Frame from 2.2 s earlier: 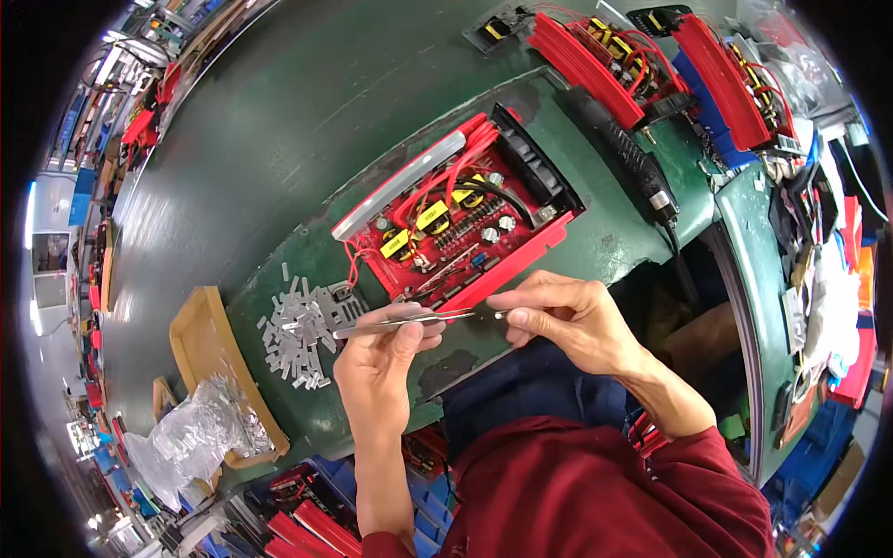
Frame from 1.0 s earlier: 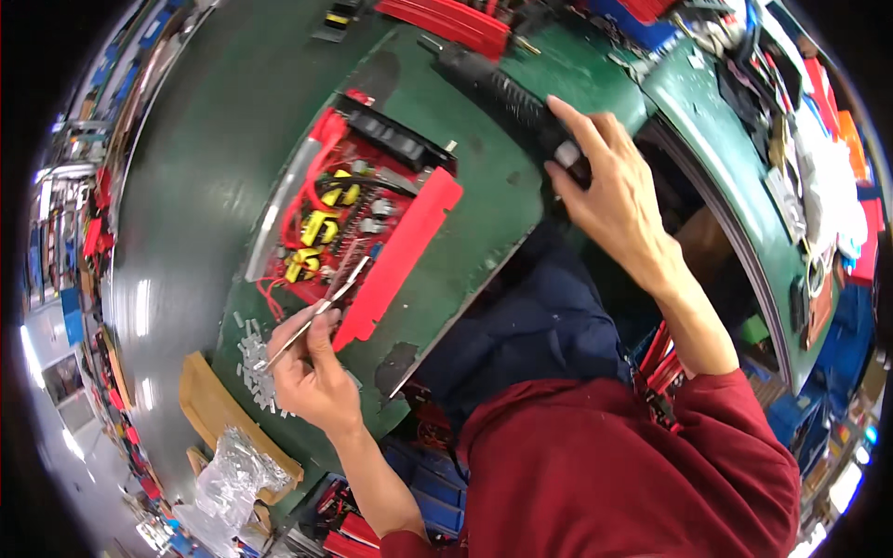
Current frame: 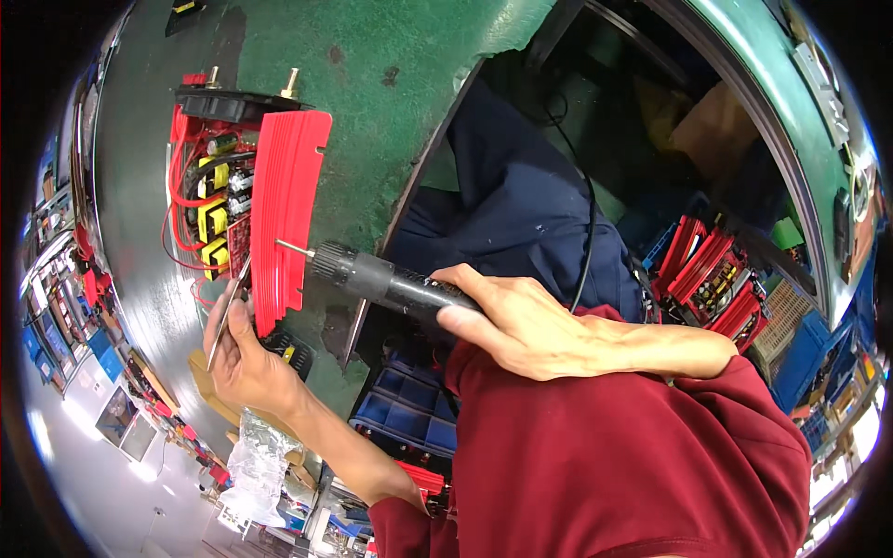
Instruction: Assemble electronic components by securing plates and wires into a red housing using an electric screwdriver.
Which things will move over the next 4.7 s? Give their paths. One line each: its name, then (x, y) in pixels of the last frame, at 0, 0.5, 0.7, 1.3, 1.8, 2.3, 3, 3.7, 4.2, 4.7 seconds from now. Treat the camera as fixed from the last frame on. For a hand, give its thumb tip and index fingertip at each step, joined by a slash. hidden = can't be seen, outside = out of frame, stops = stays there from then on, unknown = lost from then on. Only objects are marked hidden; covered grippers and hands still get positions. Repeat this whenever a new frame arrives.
metal tweezers: (227, 315) (277, 301) (270, 306) (295, 304) (321, 302) (321, 280) (280, 370) (261, 400) (288, 419) (314, 440)
black electric screwdriver: (395, 286) (422, 290) (440, 291) (432, 294) (441, 294) (469, 245) (510, 8) (245, 105) stops
left hand: (227, 306)/(220, 295) (280, 305)/(262, 292) (279, 301)/(262, 291) (242, 338)/(227, 332) (308, 291)/(276, 254) (300, 272)/(275, 241) (287, 375)/(276, 379) (262, 392)/(256, 386) (264, 445)/(283, 397) (309, 442)/(308, 428)
right hand: (444, 323)/(437, 281) (489, 269)/(465, 313) (496, 262)/(468, 319) (495, 287)/(478, 324) (503, 291)/(487, 319) (521, 215)/(500, 276) outside (257, 391)/(236, 403) (265, 371)/(254, 383) (305, 394)/(295, 400)

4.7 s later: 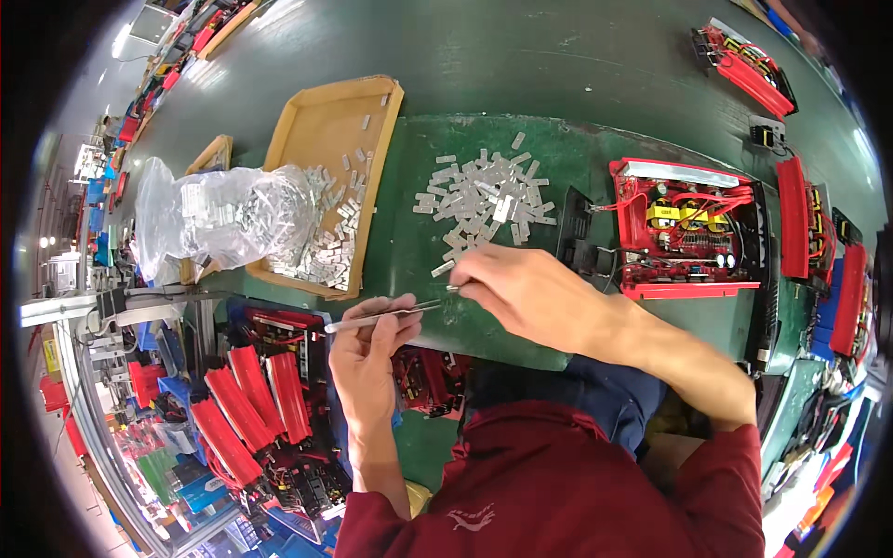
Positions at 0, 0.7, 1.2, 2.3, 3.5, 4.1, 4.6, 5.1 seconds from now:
metal tweezers: (381, 317) (506, 281) (589, 255) (580, 229) (582, 228) (570, 233) (584, 225) (579, 227)
black electric screwdriver: (767, 307) (767, 307) (705, 374) (623, 366) (631, 369) (629, 374) (626, 366) (629, 365)
small metal plate: (452, 287) (581, 285) (628, 262) hidden hidden hidden hidden hidden
left hand: (382, 314)/(384, 299) (518, 279)/(512, 268) (589, 252)/(590, 240) (595, 229)/(582, 211) (600, 232)/(582, 210) (577, 234)/(573, 220) (598, 228)/(583, 209) (596, 228)/(582, 208)
right hand: (480, 301)/(468, 291) (729, 290)/(743, 265) (673, 416)/(676, 397) (625, 406)/(616, 381) (633, 408)/(622, 384) (643, 403)/(613, 388) (629, 409)/(623, 381) (631, 405)/(622, 380)

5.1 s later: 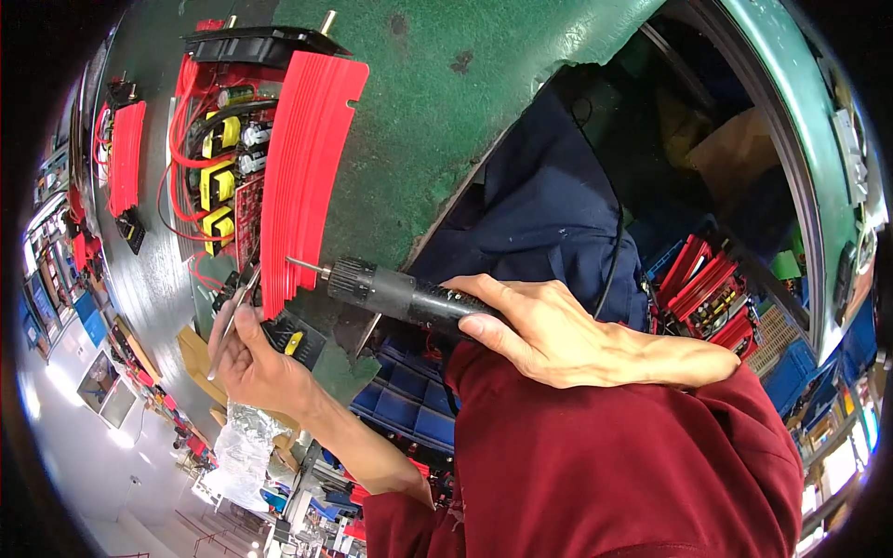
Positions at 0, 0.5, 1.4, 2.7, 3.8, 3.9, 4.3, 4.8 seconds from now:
metal tweezers: (232, 324) (274, 310) (278, 324) (78, 134) (143, 191) (147, 194) (201, 231) (298, 363)
black electric screwdriver: (407, 299) (455, 301) (467, 295) (446, 256) (475, 93) (481, 79) outside outside
red housing with circuit board: (265, 167) (265, 167) (265, 167) (135, 40) (94, 270) stops
red housing with circuit board: (121, 153) (121, 153) (121, 153) (121, 153) (136, 278) (143, 266) (291, 214) (292, 218)
black end panel with wires: (131, 230) (131, 230) (131, 230) (131, 230) (117, 341) (116, 325) (235, 77) (217, 19)
left hand: (232, 307)/(225, 299) (287, 299)/(269, 293) (274, 321)/(246, 297) (75, 148)/(86, 157) (143, 332)/(156, 327) (151, 331)/(165, 337) (211, 265)/(203, 259) (306, 342)/(293, 352)
right hand: (465, 325)/(452, 287) (495, 275)/(459, 324) (520, 275)/(487, 325) (489, 255)/(466, 252) (540, 176)/(535, 101) (535, 152)/(528, 77) (408, 36)/outside (283, 13)/outside

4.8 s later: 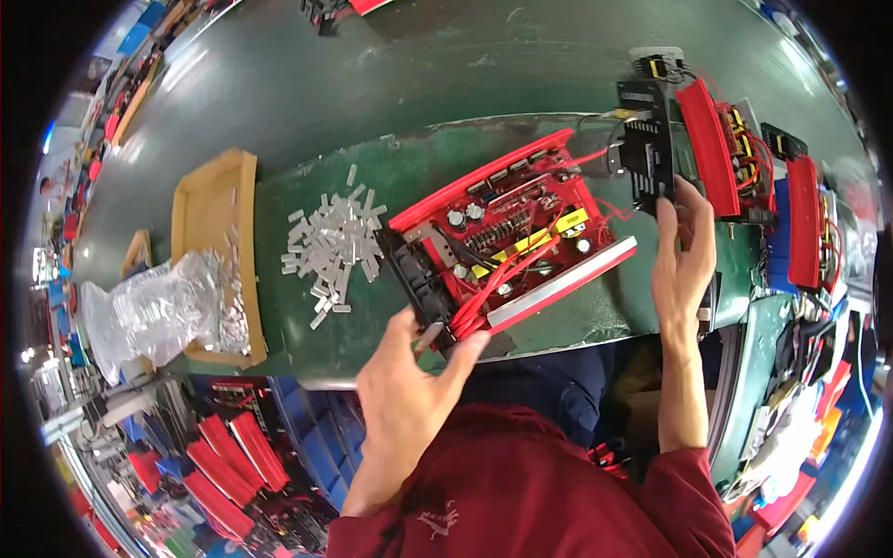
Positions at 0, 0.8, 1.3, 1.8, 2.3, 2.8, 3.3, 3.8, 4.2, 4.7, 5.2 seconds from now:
metal tweezers: (428, 336) (427, 310) (331, 322) (306, 301) (360, 315) (452, 337) (503, 307) (470, 254) (491, 230) (499, 228) (535, 300)
black electric screwdriver: (709, 300) (709, 300) (709, 300) (709, 300) (709, 300) (709, 300) (709, 300) (642, 344) (562, 369) (565, 359) (559, 390)
red housing with circuit board: (505, 247) (509, 241) (527, 221) (524, 223) stops
black end panel with wires: (646, 145) (624, 175) stops
small metal plate: hidden hidden hidden hidden hidden (556, 318) (578, 323) hidden hidden hidden hidden
left hand: (473, 334)/(423, 323) (452, 297)/(409, 288) (336, 312)/(326, 299) (312, 296)/(307, 286) (385, 313)/(377, 305) (423, 294)/(474, 308) (515, 311)/(505, 291) (491, 252)/(486, 238) (514, 234)/(504, 215) (516, 233)/(507, 212) (543, 288)/(549, 277)
right hand: (665, 208)/(670, 189) (605, 299)/(616, 270) (619, 270)/(633, 242) (621, 278)/(629, 248) (580, 343)/(583, 316) (567, 323)/(555, 301) (592, 327)/(593, 302) (617, 393)/(640, 365) (561, 413)/(561, 387) (574, 399)/(560, 376) (595, 409)/(550, 416)

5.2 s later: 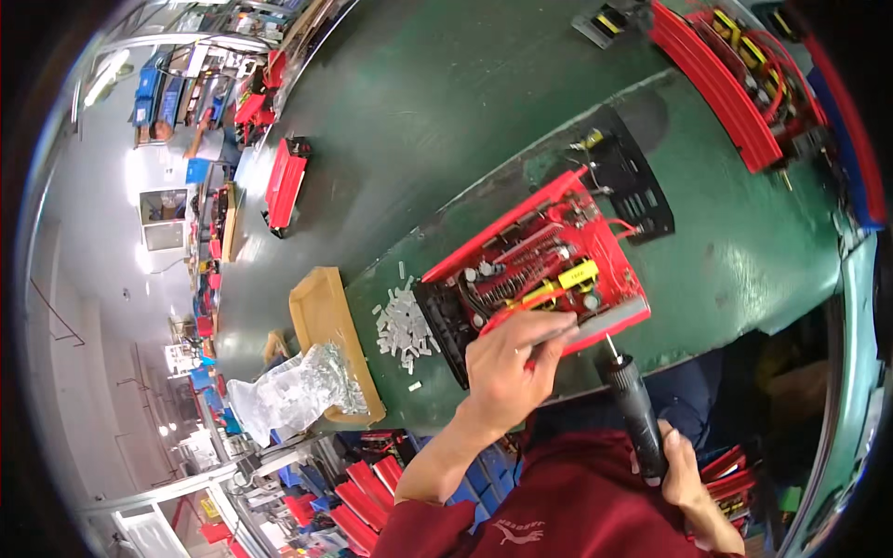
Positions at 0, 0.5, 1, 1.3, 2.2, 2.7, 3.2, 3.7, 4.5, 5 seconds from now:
metal tweezers: (551, 343) (533, 354) (534, 363) (529, 358) (538, 375) (653, 345) (547, 359) (549, 355) (555, 356) (558, 357)
black electric screwdriver: (635, 412) (646, 434) (645, 437) (639, 435) (642, 431) (633, 432) (625, 420) (622, 423) (622, 414) (627, 416)
left hand: (562, 327)/(558, 318) (554, 340)/(546, 325) (559, 345)/(553, 327) (557, 339)/(550, 326) (572, 337)/(565, 324) (639, 319)/(624, 313) (552, 334)/(550, 312) (550, 345)/(548, 313) stops
right hand: (672, 429)/(631, 439) (686, 441)/(632, 464) (692, 440)/(623, 469) (681, 447)/(623, 464) (659, 466)/(636, 461) (643, 460)/(624, 459) (629, 462)/(610, 459) (629, 459)/(608, 463) (606, 470)/(620, 430) (642, 458)/(620, 434)

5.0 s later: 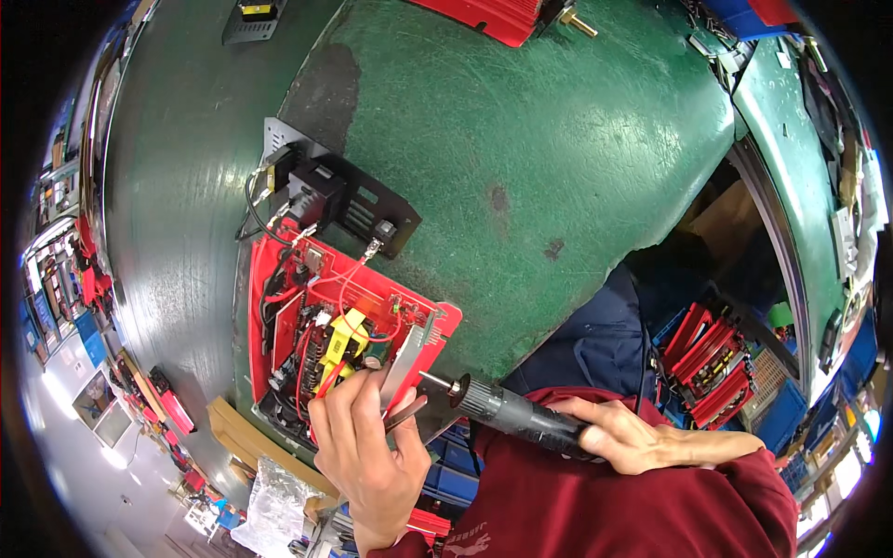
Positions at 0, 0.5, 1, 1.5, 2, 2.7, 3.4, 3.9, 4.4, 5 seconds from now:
metal tweezers: (405, 413) (412, 416) (319, 483) (341, 466) (347, 473) (360, 490) (355, 465) (316, 467) (305, 457) (305, 449)
black electric screwdriver: (523, 417) (529, 419) (631, 148) (535, 115) (535, 115) (535, 115) (535, 115) (537, 101) (495, 419) (470, 422)
small metal plate: hidden hidden hidden hidden hidden (410, 430) (417, 435) (347, 411) hidden hidden
left hand: (396, 400)/(371, 378) (402, 395)/(376, 374) (311, 467)/(310, 460) (338, 446)/(326, 445) (302, 453)/(300, 449) (290, 503)/(350, 455) (363, 466)/(346, 444) (323, 455)/(313, 449) (319, 436)/(307, 430) (316, 429)/(303, 424)
right hand: (571, 439)/(541, 414) (576, 392)/(521, 456) (658, 254)/(653, 198) (454, 286)/(399, 260) (442, 440)/(417, 444) (428, 431)/(403, 421) (431, 429)/(405, 426) (594, 170)/(603, 95) (527, 453)/(527, 410) (515, 438)/(502, 411)

